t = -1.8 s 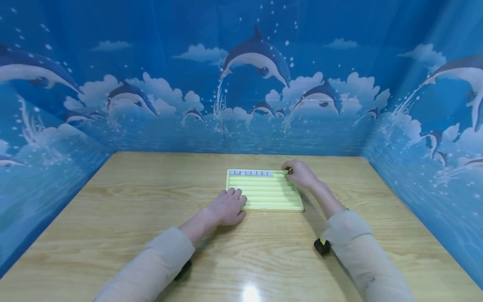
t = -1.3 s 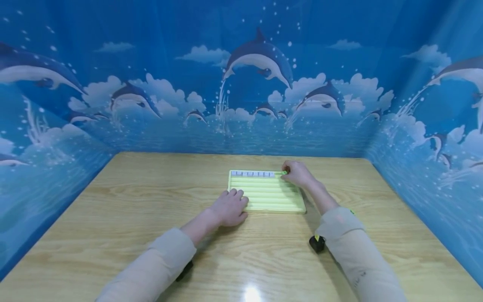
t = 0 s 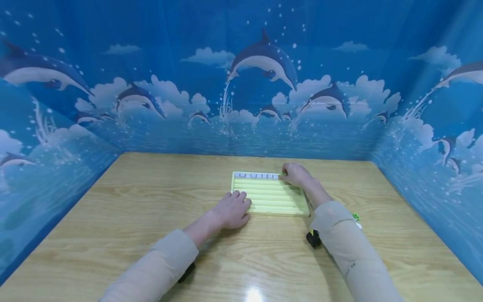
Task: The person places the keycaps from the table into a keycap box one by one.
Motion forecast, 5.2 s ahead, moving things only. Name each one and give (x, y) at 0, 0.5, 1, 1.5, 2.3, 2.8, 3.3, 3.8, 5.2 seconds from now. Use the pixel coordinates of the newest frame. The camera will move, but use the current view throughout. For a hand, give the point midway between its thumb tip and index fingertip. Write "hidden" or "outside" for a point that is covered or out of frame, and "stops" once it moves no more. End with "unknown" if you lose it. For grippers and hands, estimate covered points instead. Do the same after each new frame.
white keycap: hidden hidden hidden hidden hidden (340, 216) (340, 216) (341, 217) (327, 192)
right hand: (281, 177) (281, 179) (280, 179) (280, 178) (290, 178) (305, 184) (324, 199) (331, 216) (323, 194)

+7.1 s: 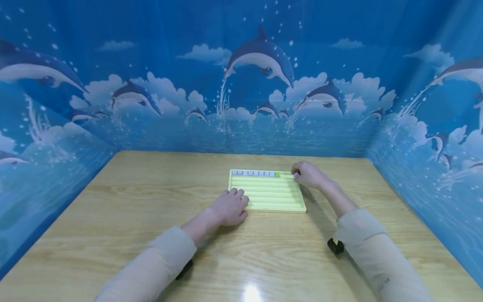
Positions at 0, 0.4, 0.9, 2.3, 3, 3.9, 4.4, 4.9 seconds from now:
white keycap: (296, 175) (292, 172) (289, 171) (284, 174) hidden (283, 175) stops
right hand: (293, 175) (288, 172) (286, 170) (282, 175) unknown

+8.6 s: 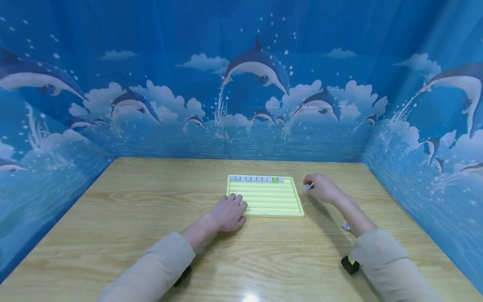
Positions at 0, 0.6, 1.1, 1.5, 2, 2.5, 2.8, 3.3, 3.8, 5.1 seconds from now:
white keycap: (307, 186) (301, 184) (295, 179) (293, 175) (293, 175) (289, 178) (288, 178) stops
right hand: (306, 187) (298, 183) (292, 180) (290, 174) (289, 175) (287, 179) (287, 179) (284, 179) (285, 181) (302, 184)

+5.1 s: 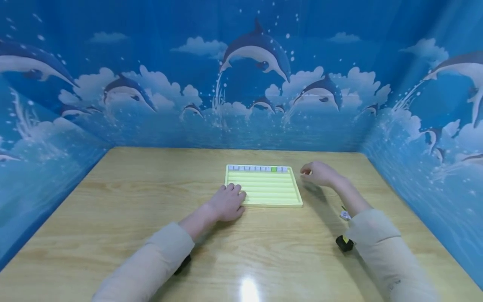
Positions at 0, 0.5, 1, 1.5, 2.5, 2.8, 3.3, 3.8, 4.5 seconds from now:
green keycap: (344, 208) (344, 208) (347, 210) (339, 201) (323, 186) (315, 181) (305, 179) (292, 178) (273, 178)
right hand: (301, 175) (321, 190) (343, 208) (339, 203) (323, 188) (316, 183) (303, 180) (289, 179) (271, 179)

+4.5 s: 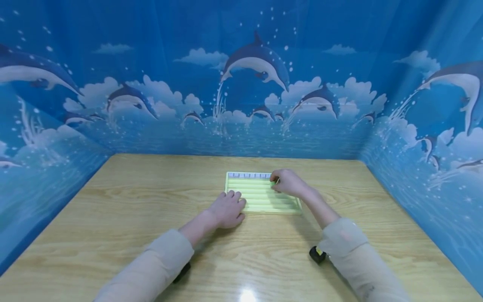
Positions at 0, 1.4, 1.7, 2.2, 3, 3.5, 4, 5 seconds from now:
green keycap: (273, 184) (236, 177) (233, 178) stops
right hand: (271, 185) (235, 180) (232, 180) (230, 181) (232, 182) (234, 180) (235, 176) (269, 176)

